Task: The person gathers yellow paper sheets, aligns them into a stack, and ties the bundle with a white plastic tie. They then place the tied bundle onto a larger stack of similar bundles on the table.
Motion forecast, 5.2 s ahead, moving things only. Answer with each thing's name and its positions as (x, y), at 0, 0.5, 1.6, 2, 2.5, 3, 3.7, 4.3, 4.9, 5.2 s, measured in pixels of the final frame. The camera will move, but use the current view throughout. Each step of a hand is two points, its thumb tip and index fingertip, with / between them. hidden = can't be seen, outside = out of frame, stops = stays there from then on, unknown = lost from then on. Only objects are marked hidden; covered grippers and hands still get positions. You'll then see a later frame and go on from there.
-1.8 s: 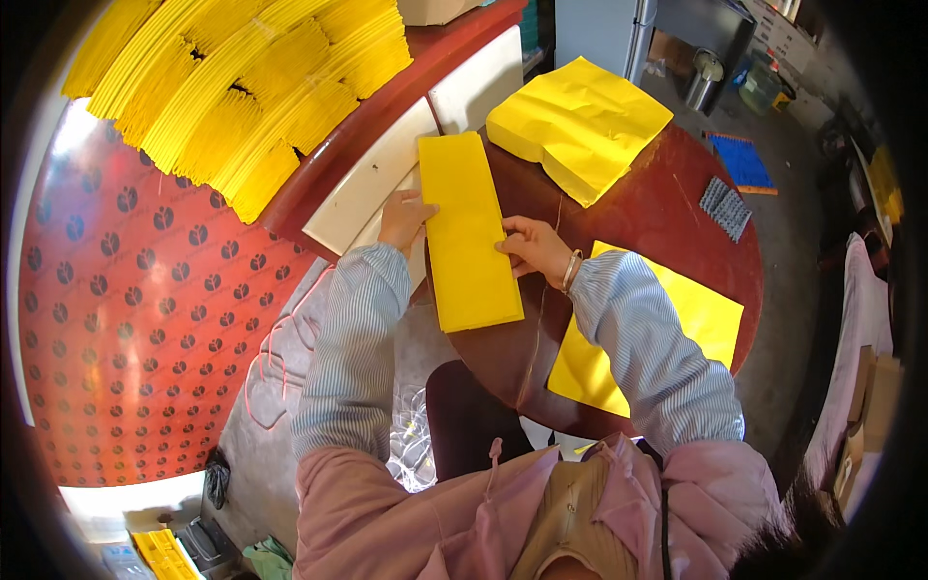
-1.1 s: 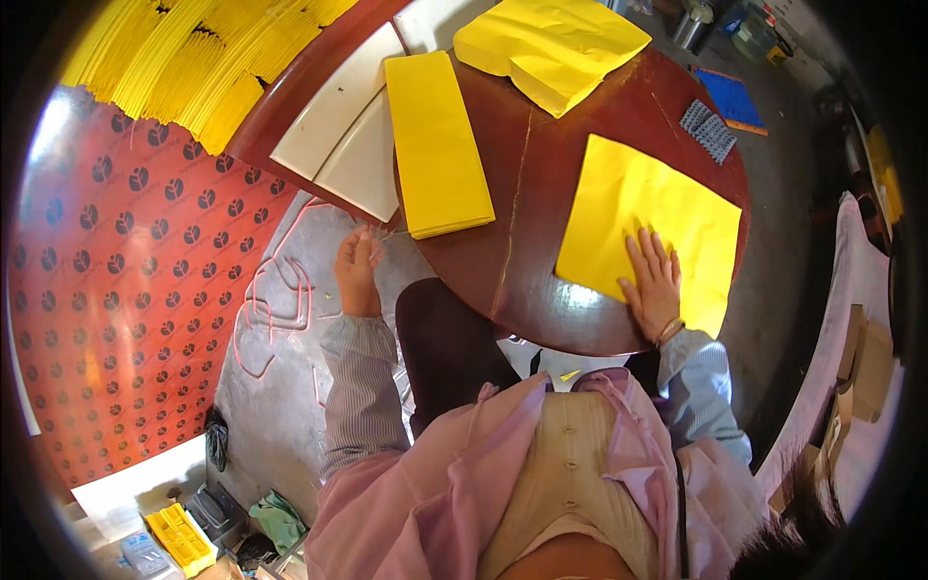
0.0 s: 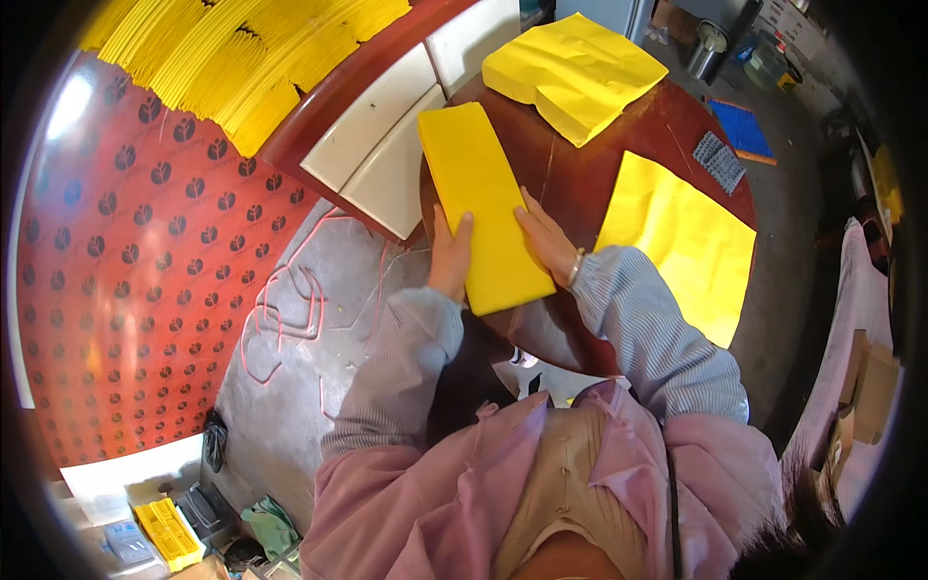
stack of folded yellow sheets: (484, 207) (504, 285) (540, 196) (527, 188) (519, 199) (495, 197) (482, 200) (509, 214) (526, 259) (525, 264)
left hand: (467, 211)/(448, 201) (490, 311)/(468, 297) (531, 239)/(498, 161) (532, 274)/(519, 222) (533, 277)/(515, 214) (523, 267)/(529, 231) (502, 282)/(506, 247) (514, 225)/(489, 184) (517, 216)/(498, 166) (534, 222)/(533, 179)
right hand: (517, 209)/(519, 192) (545, 291)/(541, 265) (555, 240)/(580, 149) (550, 282)/(571, 203) (546, 281)/(568, 211) (530, 300)/(562, 191) (534, 306)/(566, 185) (535, 219)/(553, 182) (528, 235)/(549, 212) (595, 281)/(599, 270)

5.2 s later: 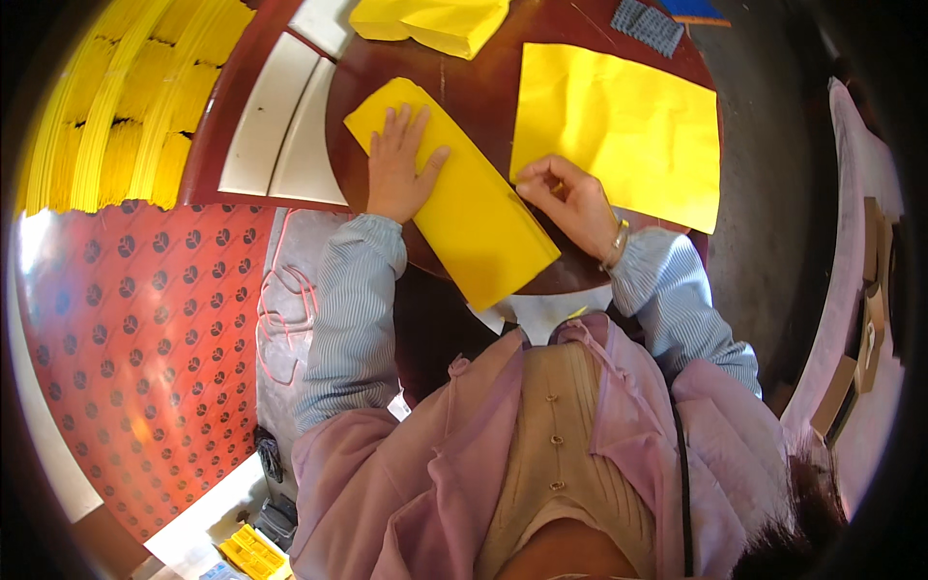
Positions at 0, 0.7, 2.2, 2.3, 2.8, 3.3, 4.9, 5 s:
stack of folded yellow sheets: (452, 196) (457, 201) (443, 181) (445, 186) (439, 181) (447, 180) stops
left hand: (443, 151)/(427, 110) (425, 145)/(414, 110) (437, 131)/(414, 97) (437, 129)/(415, 96) unknown
right hand: (519, 193)/(524, 179) (519, 255)/(536, 249) (474, 287)/(451, 253) (473, 287)/(451, 255) (476, 271)/(449, 242) (479, 270)/(453, 237) (631, 264)/(625, 261) (633, 265)/(627, 261)

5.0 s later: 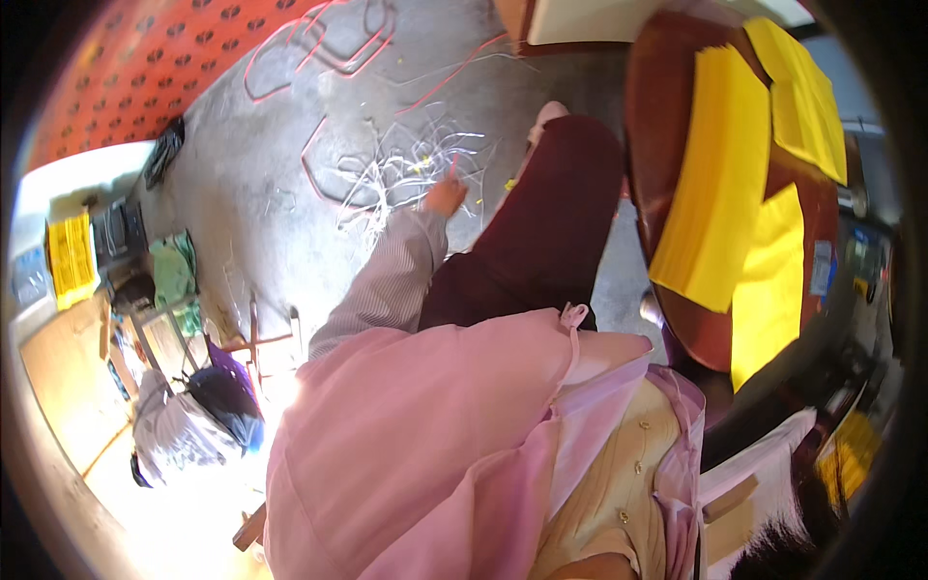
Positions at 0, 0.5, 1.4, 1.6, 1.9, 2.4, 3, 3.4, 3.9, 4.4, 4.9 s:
white plastic tie: hidden (469, 254) (414, 216) (396, 204) (433, 174) (598, 194) (601, 223) (633, 200) (610, 208) (616, 175) (641, 137)
left hand: (470, 184)/(465, 177) (455, 269)/(451, 261) (421, 190)/(421, 185) (384, 215)/(384, 207) (435, 252)/(428, 240) (567, 310)/(579, 303) (617, 241)/(618, 254) (615, 252)/(609, 259) (585, 258)/(584, 264) (584, 215)/(588, 235) (612, 158)/(578, 170)
right hand: (677, 346)/(672, 338) (698, 356)/(696, 348) (699, 335)/(695, 326) (667, 313)/(661, 299) (537, 248)/(509, 236) (598, 294)/(574, 328) (667, 316)/(667, 310) (687, 288)/(691, 281) (659, 325)/(663, 326) (670, 288)/(675, 284) (703, 229)/(710, 225)

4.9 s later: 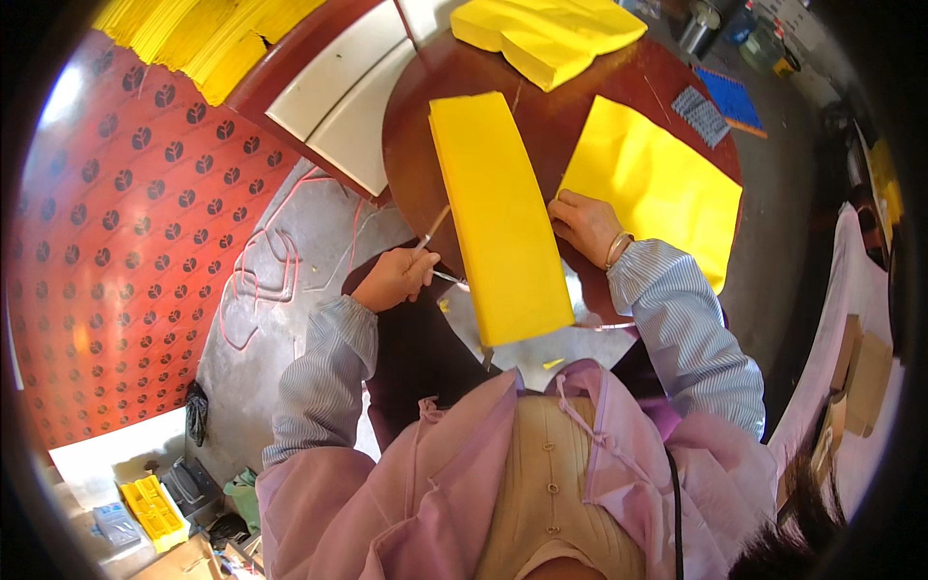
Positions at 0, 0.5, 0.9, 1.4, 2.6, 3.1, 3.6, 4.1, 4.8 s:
white plastic tie: (439, 220) (445, 221) (442, 223) (442, 220) hidden (473, 232) (480, 218) (476, 196) (496, 187)
left hand: (434, 253)/(424, 280) (403, 200)/(398, 225) (415, 198)/(423, 214) (435, 218)/(434, 197) (412, 198)/(422, 186) (454, 210)/(465, 199) (464, 211)/(476, 204) (460, 197)/(467, 191) (482, 195)/(487, 187)
right hand: (552, 224)/(553, 216) (573, 188)/(575, 185) (543, 188)/(555, 181) (521, 194)/(521, 185) (565, 163)/(566, 161) (496, 210)/(501, 205) (496, 224)/(494, 212) (482, 230)/(478, 209) (505, 210)/(507, 205)

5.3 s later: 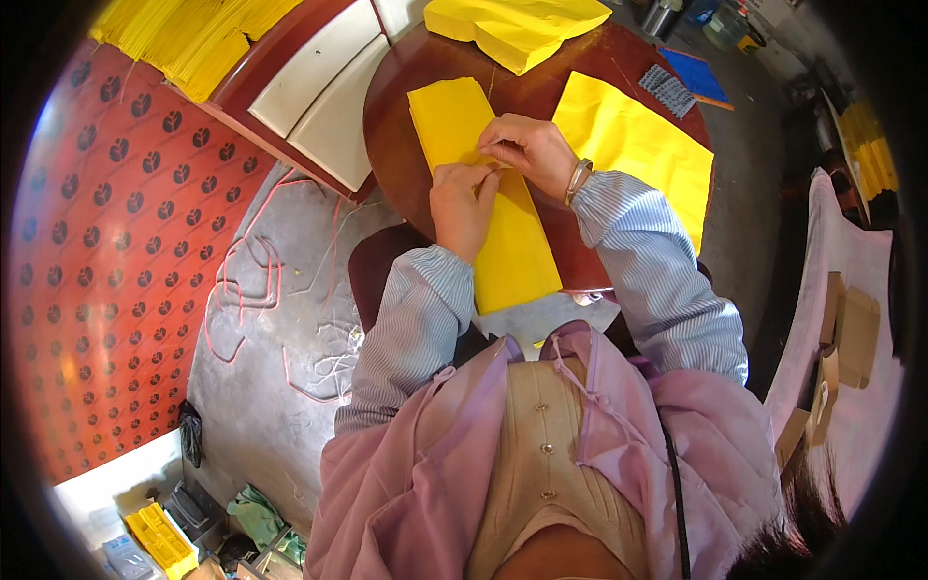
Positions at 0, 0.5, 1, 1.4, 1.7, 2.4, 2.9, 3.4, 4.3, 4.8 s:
white plastic tie: (490, 164) (483, 152) (480, 137) (504, 144) (492, 147) (507, 146) (490, 150) (493, 158) (490, 158) (498, 155)
left hand: (493, 178)/(489, 171) (493, 166)/(485, 158) (497, 152)/(488, 154) (501, 149)/(494, 147) (498, 153)/(499, 153) (499, 147)/(504, 149) (493, 156)/(490, 148) (493, 156)/(488, 149) stops
right hand: (488, 152)/(486, 146) (477, 139)/(478, 129) (506, 242)/(502, 219) (491, 283)/(473, 256) (510, 309)/(489, 281) (517, 141)/(512, 141) (504, 146)/(500, 148) (499, 158)/(490, 160) (494, 159)/(501, 148) (503, 157)/(502, 148)

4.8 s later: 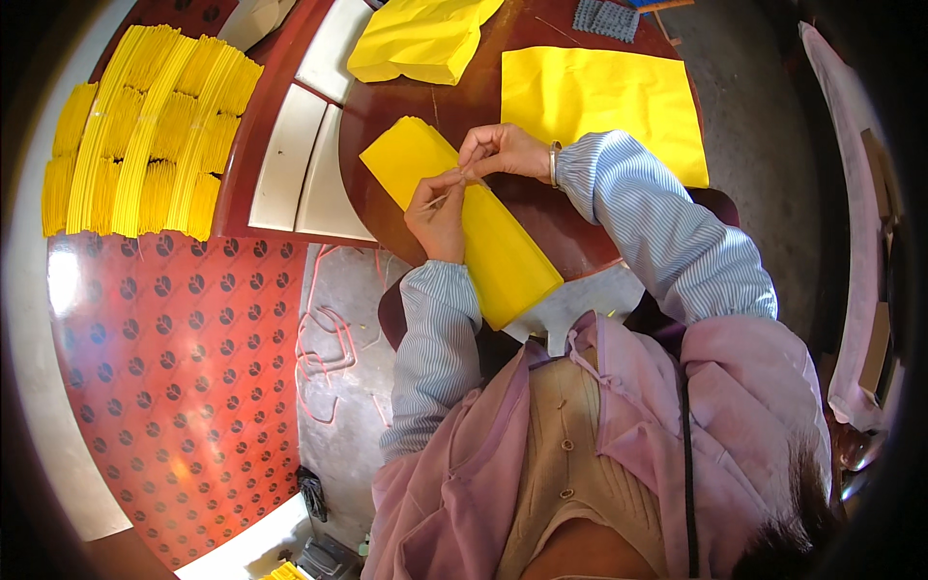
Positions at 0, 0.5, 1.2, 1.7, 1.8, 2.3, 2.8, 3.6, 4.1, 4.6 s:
right hand: (467, 174)/(464, 165) (478, 163)/(474, 155) (480, 163)/(472, 161) (490, 170)/(488, 166) (493, 170)/(490, 167) (485, 193)/(475, 183) (458, 164)/(459, 154) (474, 183)/(477, 177) (462, 178)/(456, 170) (452, 181)/(451, 174)

